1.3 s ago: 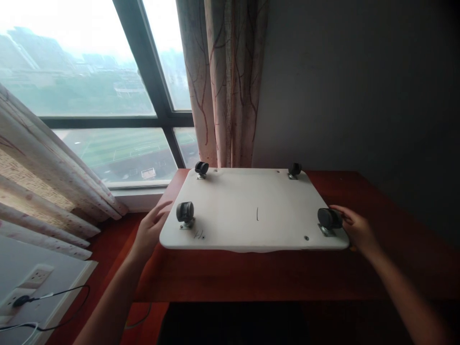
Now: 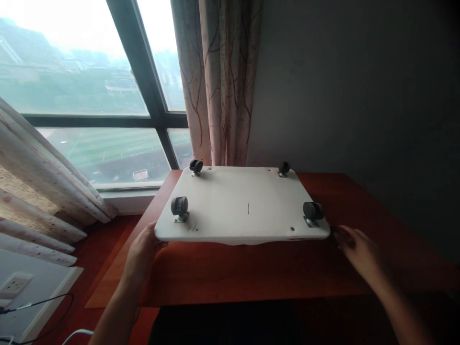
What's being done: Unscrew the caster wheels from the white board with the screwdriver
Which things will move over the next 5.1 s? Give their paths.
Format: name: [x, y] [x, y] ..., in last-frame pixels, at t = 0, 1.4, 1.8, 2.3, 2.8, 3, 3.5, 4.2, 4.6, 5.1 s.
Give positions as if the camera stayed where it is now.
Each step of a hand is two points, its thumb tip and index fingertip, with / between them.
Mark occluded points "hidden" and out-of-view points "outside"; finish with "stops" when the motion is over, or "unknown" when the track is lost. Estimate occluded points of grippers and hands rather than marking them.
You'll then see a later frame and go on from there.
yellow and black screwdriver: hidden [360, 201] [347, 203] [344, 203] [337, 202] [330, 198] [324, 200] [325, 204] [324, 200] [323, 200]
left hand: [157, 225]/[165, 227] [234, 254]/[234, 230] [234, 255]/[235, 231] [234, 255]/[235, 231] [233, 255]/[234, 231] [233, 255]/[235, 230] [233, 255]/[235, 231] [234, 254]/[234, 230] [234, 253]/[233, 228] [233, 252]/[230, 227]
right hand: [336, 235]/[337, 228] [392, 191]/[390, 178] [370, 189]/[367, 178] [361, 191]/[362, 178] [340, 187]/[357, 182] [328, 183]/[342, 175] [323, 183]/[328, 179] [328, 192]/[320, 177] [326, 191]/[311, 168] [331, 190]/[315, 175]

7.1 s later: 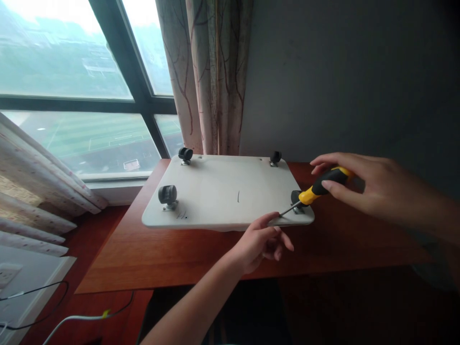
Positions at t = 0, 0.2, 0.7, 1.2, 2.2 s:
right hand: [324, 181]/[310, 169] [320, 178]/[317, 170] [321, 179]/[321, 174] [327, 182]/[323, 171] [333, 185]/[323, 170]

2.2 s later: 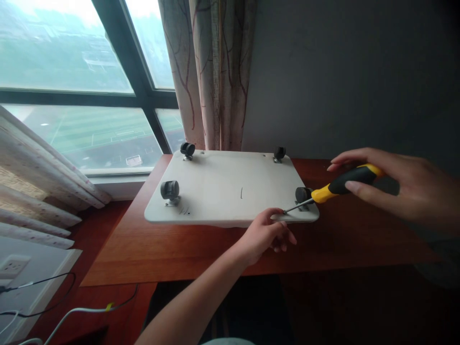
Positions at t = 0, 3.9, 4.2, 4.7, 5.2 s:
yellow and black screwdriver: [333, 190] [336, 186] [314, 151] [285, 135] [284, 136]
small dark screw: [285, 213] [242, 240] stops
left hand: [290, 224]/[287, 214] [226, 247]/[233, 242] [218, 241]/[225, 235] [216, 243]/[224, 236] [216, 245]/[224, 238]
right hand: [344, 182]/[333, 166] [345, 172]/[341, 159] [321, 136]/[324, 135] [288, 122]/[293, 122] [285, 122]/[291, 123]

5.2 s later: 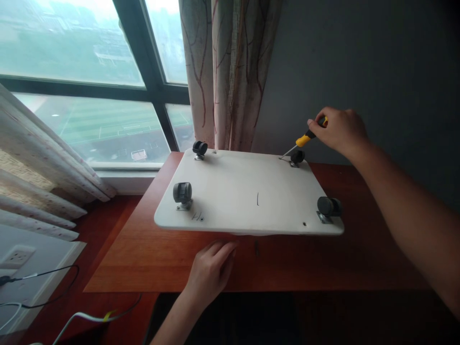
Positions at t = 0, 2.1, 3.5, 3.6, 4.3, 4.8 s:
left hand: [229, 253]/[238, 246] [225, 249]/[226, 223] stops

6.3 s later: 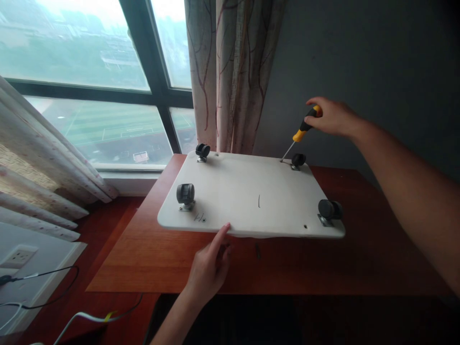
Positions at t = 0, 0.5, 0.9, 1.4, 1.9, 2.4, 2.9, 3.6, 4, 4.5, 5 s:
yellow and black screwdriver: [301, 132] [302, 134] [303, 132] [303, 134] [304, 132] [304, 134] [314, 129] [333, 141] [335, 190] [318, 223] [257, 247]
small dark screw: [282, 161] [281, 160] [282, 159] [283, 159] [282, 159] [283, 158] [283, 156] [296, 161] hidden hidden hidden
left hand: [226, 250]/[227, 224] [226, 249]/[227, 224] [233, 251]/[237, 224] [280, 182]/[279, 179] [281, 164]/[277, 159] unknown
right hand: [305, 121]/[305, 108] [305, 124]/[306, 108] [307, 120]/[309, 107] [304, 121]/[308, 112] [305, 115]/[312, 116] [308, 118]/[309, 116] [323, 117]/[321, 111] [347, 131]/[344, 123] [364, 181]/[357, 165] [345, 220]/[337, 199] [260, 257]/[255, 224]

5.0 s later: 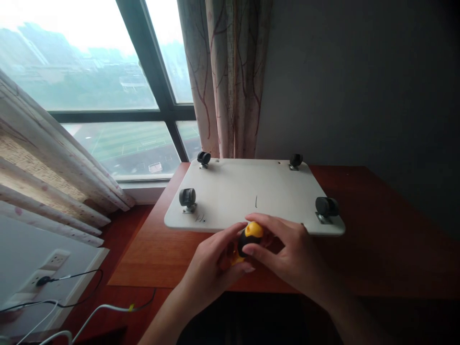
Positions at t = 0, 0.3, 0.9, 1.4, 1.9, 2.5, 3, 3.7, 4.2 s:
yellow and black screwdriver: [247, 241] [189, 231] [163, 202] [170, 197] [175, 197] [188, 191] [185, 191] [181, 191] [188, 185]
left hand: [250, 263]/[246, 226] [186, 228]/[185, 211] [162, 202]/[146, 182] [170, 198]/[155, 177] [178, 198]/[163, 177] [197, 191]/[185, 168] unknown
right hand: [246, 249]/[243, 220] [253, 261]/[246, 260] [250, 262]/[239, 262] [242, 267]/[233, 261] [248, 267]/[237, 271] [266, 250]/[263, 232] [272, 245]/[276, 223] stops

